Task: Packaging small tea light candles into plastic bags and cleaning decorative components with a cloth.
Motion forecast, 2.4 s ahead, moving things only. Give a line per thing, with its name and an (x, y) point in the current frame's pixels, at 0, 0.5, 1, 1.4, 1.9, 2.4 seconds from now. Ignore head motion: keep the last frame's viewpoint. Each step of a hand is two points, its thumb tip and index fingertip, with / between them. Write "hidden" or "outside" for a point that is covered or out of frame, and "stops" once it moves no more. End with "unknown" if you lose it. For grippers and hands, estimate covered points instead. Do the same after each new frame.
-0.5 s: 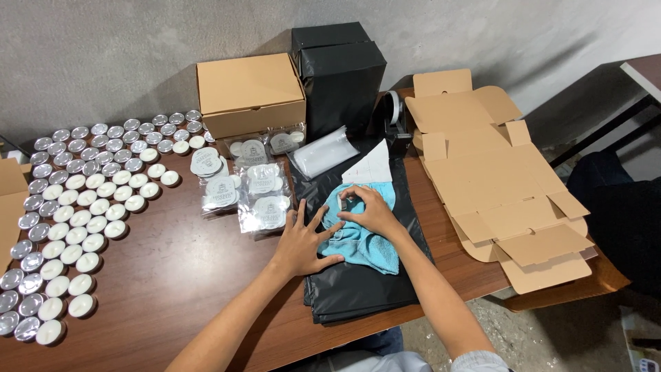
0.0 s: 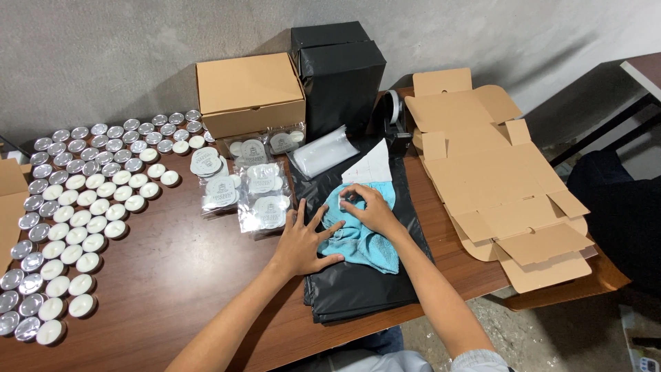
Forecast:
right hand: (341, 203)/(341, 196) (340, 211)/(340, 197) (340, 201)/(338, 196) (339, 204)/(338, 194) (344, 204)/(349, 184) (339, 210)/(344, 195)

